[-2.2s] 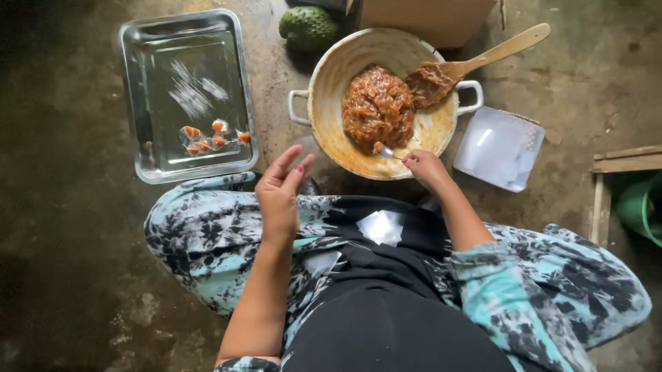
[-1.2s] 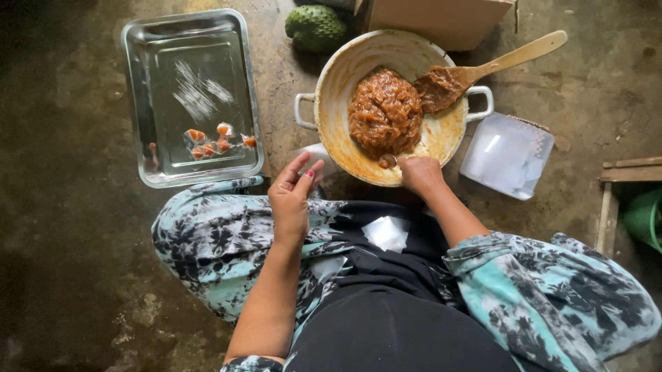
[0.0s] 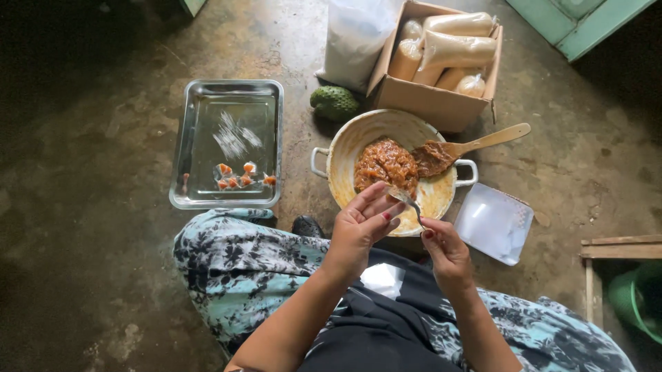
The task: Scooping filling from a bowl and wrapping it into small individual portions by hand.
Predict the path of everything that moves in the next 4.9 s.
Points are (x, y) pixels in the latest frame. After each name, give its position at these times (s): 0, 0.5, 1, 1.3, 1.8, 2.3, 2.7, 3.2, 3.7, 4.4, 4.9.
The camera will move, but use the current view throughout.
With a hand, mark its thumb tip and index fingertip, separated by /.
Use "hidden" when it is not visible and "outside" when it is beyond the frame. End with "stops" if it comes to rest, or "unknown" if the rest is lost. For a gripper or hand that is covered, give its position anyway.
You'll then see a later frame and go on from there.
small metal spoon: (410, 203) (417, 221) (425, 228) (426, 227) (441, 217) (443, 199) (404, 225) (407, 221) (410, 214) stops
clear plastic wrapper with filling: (391, 198) (399, 206) (408, 212) (405, 212) (394, 208) (390, 206) (391, 211) (394, 213) (397, 224) (418, 225) (446, 245)
left hand: (391, 214)/(384, 183) (395, 221)/(389, 187) (402, 225)/(397, 189) (401, 223)/(395, 189) (387, 219)/(380, 185) (380, 216)/(372, 181) (374, 208)/(378, 192) (379, 208)/(382, 200) (387, 216)/(389, 213) (415, 238)/(414, 216) (432, 245)/(432, 230)
right hand: (425, 234)/(422, 218) (425, 242)/(422, 232) (430, 247)/(428, 243) (433, 244)/(431, 239) (451, 235)/(450, 222) (454, 225)/(451, 210) (410, 235)/(414, 231) (405, 227)/(405, 214) (423, 233)/(408, 215) (431, 249)/(438, 243) (454, 246)/(446, 208)

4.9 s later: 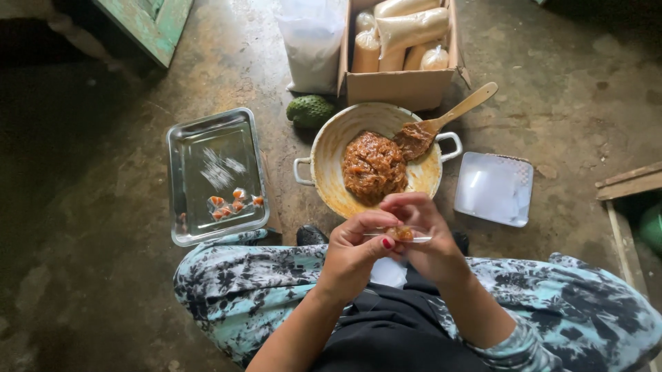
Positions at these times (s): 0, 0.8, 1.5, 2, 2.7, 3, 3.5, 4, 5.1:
clear plastic wrapper with filling: (404, 234) (397, 235) (392, 237) (391, 226) (390, 216) (390, 219) (391, 221) (396, 223) (398, 222)
left hand: (391, 236)/(392, 221) (398, 253)/(396, 236) (383, 232)/(388, 230) (375, 220)/(377, 217) (380, 221)/(381, 208) (382, 227)/(384, 217) (389, 230)/(387, 221) (389, 229)/(391, 222) (391, 226)/(393, 218)
right hand: (408, 233)/(396, 197) (402, 238)/(380, 195) (403, 229)/(400, 230) (405, 223)/(402, 205) (398, 226)/(393, 213) (399, 229)/(397, 219) (403, 231)/(401, 228) stops

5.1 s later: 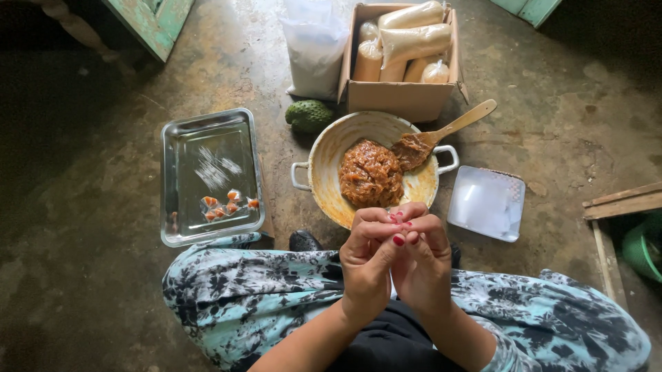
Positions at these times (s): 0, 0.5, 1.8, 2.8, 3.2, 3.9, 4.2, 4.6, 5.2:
small metal spoon: (388, 215) (388, 215) (388, 215) (388, 215) (388, 215) (388, 215) (391, 222) (381, 206) (369, 206)
clear plastic wrapper with filling: (403, 231) (399, 220) (389, 217) (403, 235) (399, 233) (239, 208) hidden hidden hidden
left hand: (396, 235)/(398, 227) (391, 225)/(397, 220) (379, 216)/(378, 224) (399, 241)/(400, 235) (397, 239)/(394, 232) (229, 202)/(225, 205) (221, 202)/(215, 201) (205, 216)/(206, 209) (234, 206)/(237, 202)
right hand: (413, 238)/(408, 238) (420, 227)/(405, 221) (397, 215)/(401, 223) (411, 242)/(409, 238) (403, 238)/(404, 238) (415, 235)/(418, 227) (409, 245)/(413, 232) (390, 219)/(391, 218) (387, 222)/(381, 224)

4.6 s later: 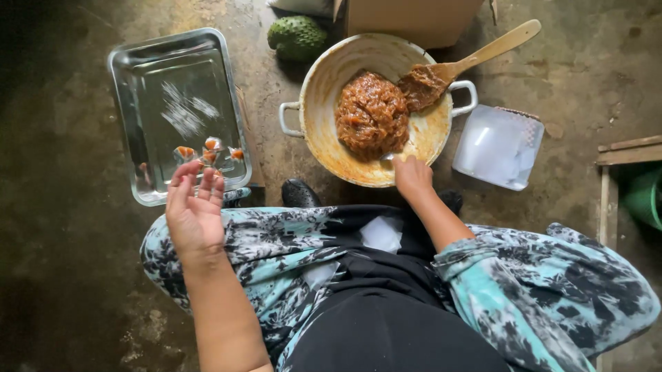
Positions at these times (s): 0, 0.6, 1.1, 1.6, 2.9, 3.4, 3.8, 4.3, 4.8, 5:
small metal spoon: (391, 157) (377, 157) (376, 153) (376, 157) (380, 152) (380, 159) (383, 157) (375, 161) (379, 155) (372, 162)
left hand: (186, 178)/(186, 169) (220, 165)/(223, 158) (228, 165)/(231, 157) stops
right hand: (395, 166)/(396, 165) (392, 170)/(385, 171) (393, 165)/(381, 163) (391, 169)/(382, 168) (398, 165)/(388, 163) (394, 170)/(385, 168) (399, 167)/(391, 167) (394, 172)/(388, 172) (398, 170)/(389, 168) (395, 175)/(386, 174)

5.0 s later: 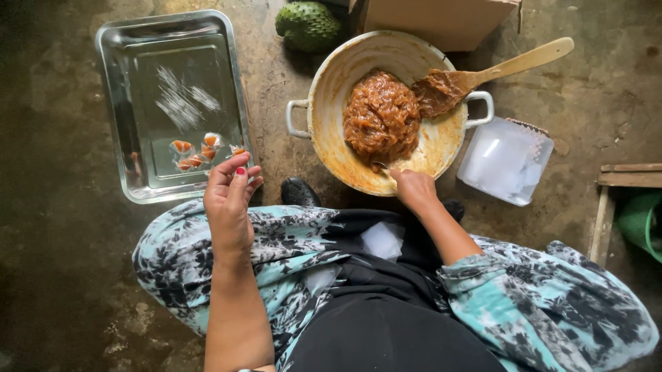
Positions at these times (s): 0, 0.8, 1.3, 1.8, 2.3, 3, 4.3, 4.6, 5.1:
small metal spoon: (383, 168) (395, 163) (389, 168) (389, 171) (389, 162) (403, 159) (421, 179) stops
left hand: (240, 170)/(242, 160) (239, 170)/(241, 160) (240, 170)/(242, 159) (240, 171)/(241, 160) (245, 173)/(247, 161) (375, 240)/(372, 238) (389, 234)/(384, 233) (377, 235)/(381, 232) (376, 242)/(378, 240)
right hand: (401, 180)/(391, 177) (408, 176)/(399, 170) (409, 177)/(399, 177) (405, 176)/(400, 178) (401, 175)/(396, 173) (420, 177)/(413, 167) (438, 202)/(431, 191) stops

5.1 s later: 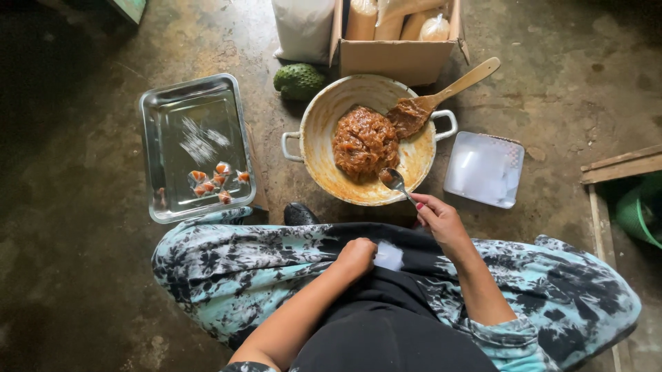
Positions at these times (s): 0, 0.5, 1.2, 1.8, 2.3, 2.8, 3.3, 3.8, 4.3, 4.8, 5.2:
small metal spoon: (398, 185) (407, 183) (410, 182) (409, 191) (411, 192) (434, 161) (388, 190) (394, 202) stops
clear plastic wrapper with filling: (383, 253) (380, 214) (389, 171) (384, 180) (384, 181) (375, 175) (349, 179) (369, 181) (376, 196) (383, 198) (387, 200)
left hand: (372, 257)/(374, 255) (373, 221)/(377, 215) (382, 196)/(375, 164) (382, 195)/(374, 162) (380, 196)/(373, 163) (373, 191)/(361, 161) (339, 187)/(331, 168) (354, 191)/(357, 175) (363, 190)/(370, 184) (387, 208)/(386, 186) (389, 204)/(390, 186)
right hand: (418, 205)/(411, 196) (427, 206)/(417, 193) (427, 215)/(422, 196) (421, 217)/(417, 202) (420, 217)/(418, 201) (439, 193)/(440, 174) (398, 204)/(400, 201) (381, 192)/(378, 180) (395, 201)/(379, 188) (411, 204)/(402, 182) (411, 209)/(413, 205)

